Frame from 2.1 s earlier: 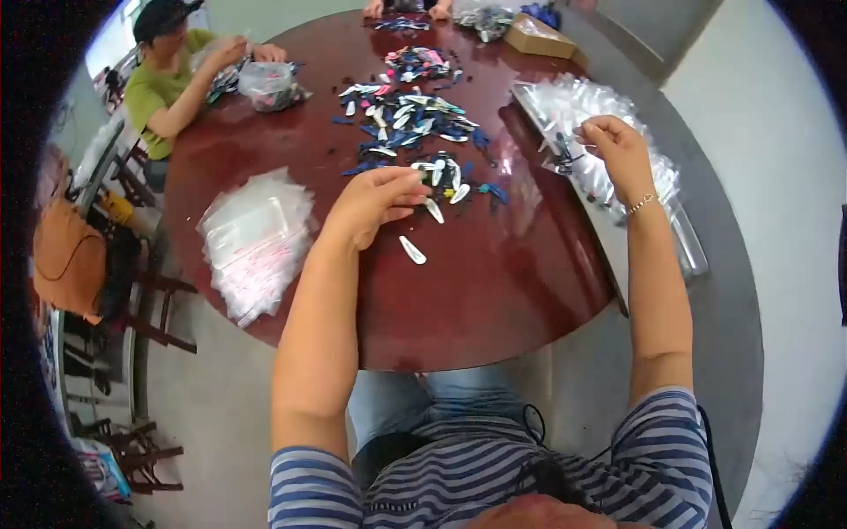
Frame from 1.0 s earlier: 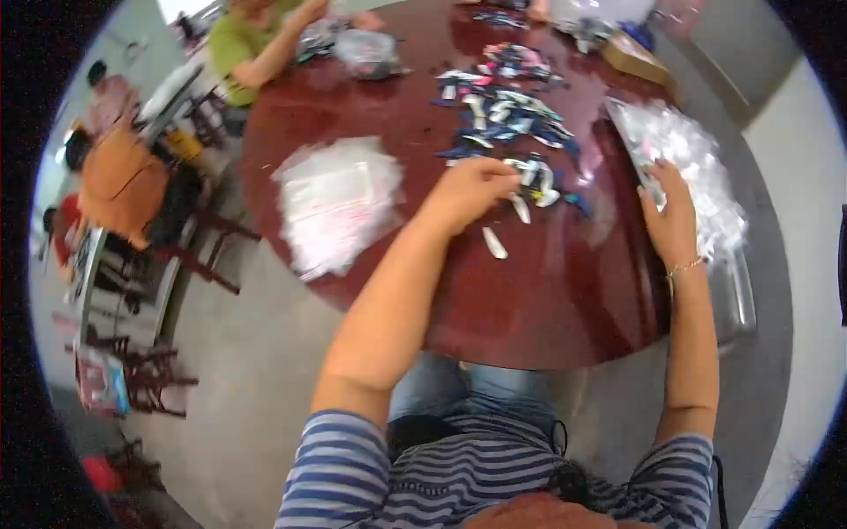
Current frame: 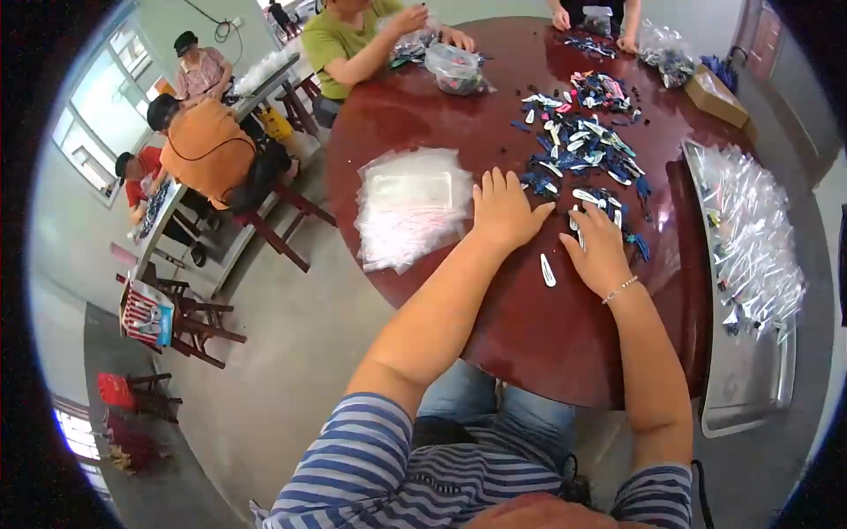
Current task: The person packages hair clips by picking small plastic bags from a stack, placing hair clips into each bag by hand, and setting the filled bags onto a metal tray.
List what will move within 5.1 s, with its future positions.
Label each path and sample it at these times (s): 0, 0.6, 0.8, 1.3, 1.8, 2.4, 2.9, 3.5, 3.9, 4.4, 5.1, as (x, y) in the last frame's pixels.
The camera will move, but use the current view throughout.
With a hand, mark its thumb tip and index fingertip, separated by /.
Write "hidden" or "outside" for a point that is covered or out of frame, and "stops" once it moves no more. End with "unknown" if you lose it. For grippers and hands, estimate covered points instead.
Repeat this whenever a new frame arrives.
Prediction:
small clear plastic bag: hidden hidden hidden (421, 189) (425, 192) (429, 191) (526, 232) (596, 211) (600, 176) (593, 202) (600, 207)
left hand: (548, 205)/(506, 171) (446, 208)/(425, 173) (442, 205)/(425, 177) (450, 189)/(439, 184) (447, 179)/(435, 189) (442, 166)/(430, 165) (520, 164)/(519, 181) (580, 203)/(594, 172) (586, 183)/(589, 187) (586, 216)/(585, 209) (597, 218)/(608, 193)
right hand: (568, 238)/(576, 213) (570, 240)/(577, 216) (570, 240)/(577, 216) (571, 239)/(577, 216) (570, 239)/(577, 216) (569, 239)/(576, 215) (558, 235)/(564, 199) (617, 204)/(609, 198) (635, 192)/(633, 183) (602, 219)/(602, 202) (610, 213)/(612, 203)

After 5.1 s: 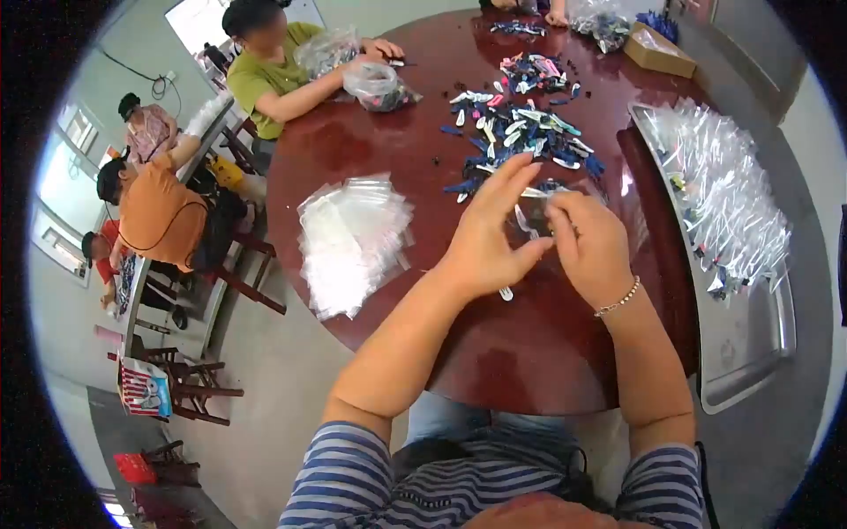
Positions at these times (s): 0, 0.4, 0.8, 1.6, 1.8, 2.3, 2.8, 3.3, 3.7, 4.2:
small clear plastic bag: (540, 212) (542, 212) (548, 210) (537, 214) (536, 214) (534, 218) (534, 220) (524, 224) stops
left hand: (538, 225)/(545, 194) outside outside unknown
right hand: (552, 215)/(553, 204) (554, 212)/(553, 207) (552, 217)/(551, 213) (543, 222)/(543, 219) (543, 221)/(542, 216) (540, 225)/(539, 220) (538, 228)/(536, 220) (534, 227)/(532, 222) stops

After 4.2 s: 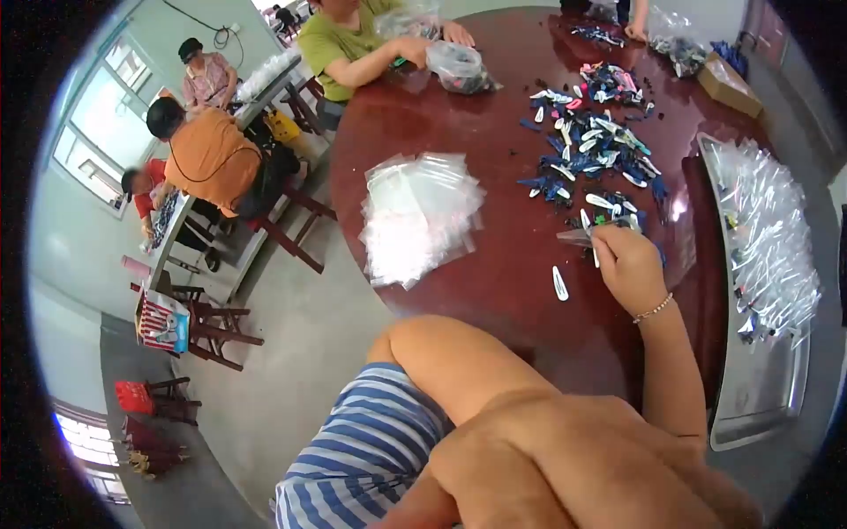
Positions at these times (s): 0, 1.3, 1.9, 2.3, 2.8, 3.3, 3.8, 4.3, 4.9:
small clear plastic bag: (593, 233) (604, 235) (604, 229) (604, 228) (565, 154) (509, 126) (554, 150) (579, 169) (568, 166)
left hand: (334, 460)/outside (597, 264)/(616, 235) (612, 269)/(636, 238) (612, 262)/(635, 228) (568, 179)/(570, 169) (518, 134)/(520, 134) (561, 171)/(564, 167) (583, 197)/(588, 191) (578, 191)/(583, 186)
right hand: (600, 241)/(599, 235) (608, 251)/(605, 240) (600, 253)/(600, 239) (606, 247)/(606, 238) (616, 196)/(614, 183) (545, 171)/(535, 163) (587, 157)/(587, 138) (615, 178)/(616, 158) (701, 464)/(706, 499)

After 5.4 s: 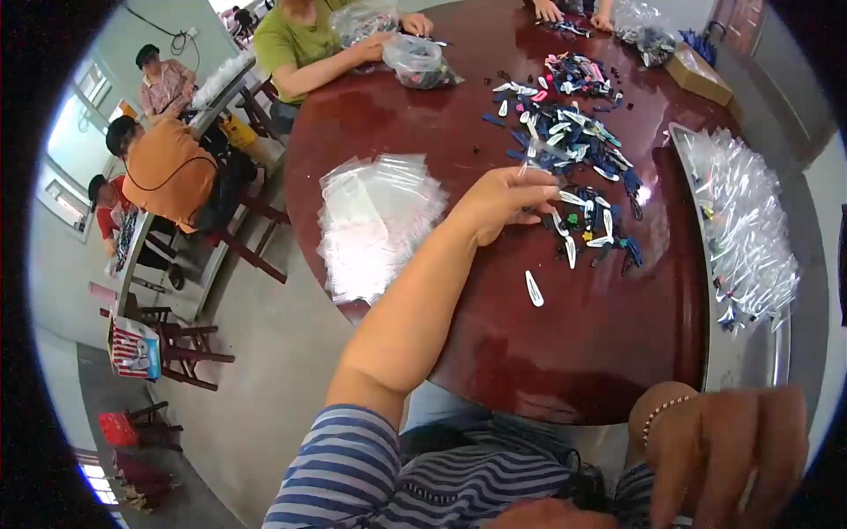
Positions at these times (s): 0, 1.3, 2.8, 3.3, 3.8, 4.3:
small clear plastic bag: (540, 163) (538, 163) (524, 171) (525, 169) (538, 171) (536, 176)
white snap hair clip: (607, 224) (607, 224) (607, 224) (607, 224) (607, 224) (628, 192)
left hand: (550, 191)/(554, 185) (551, 188)/(552, 183) (532, 167)/(551, 171) (519, 151)/(555, 171) (538, 168)/(557, 176) (538, 172)/(550, 177)

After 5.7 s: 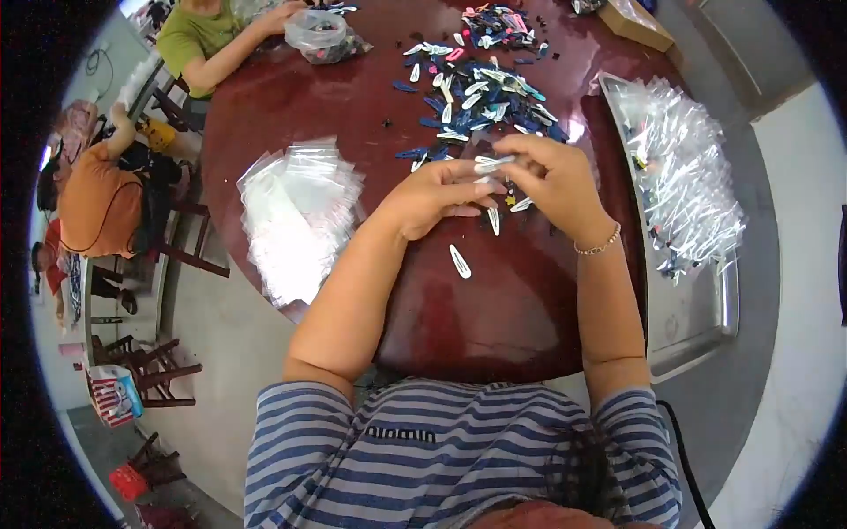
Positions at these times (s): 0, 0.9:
small clear plastic bag: (480, 161) (681, 218)
right hand: (508, 169)/(504, 151) (706, 202)/(701, 203)

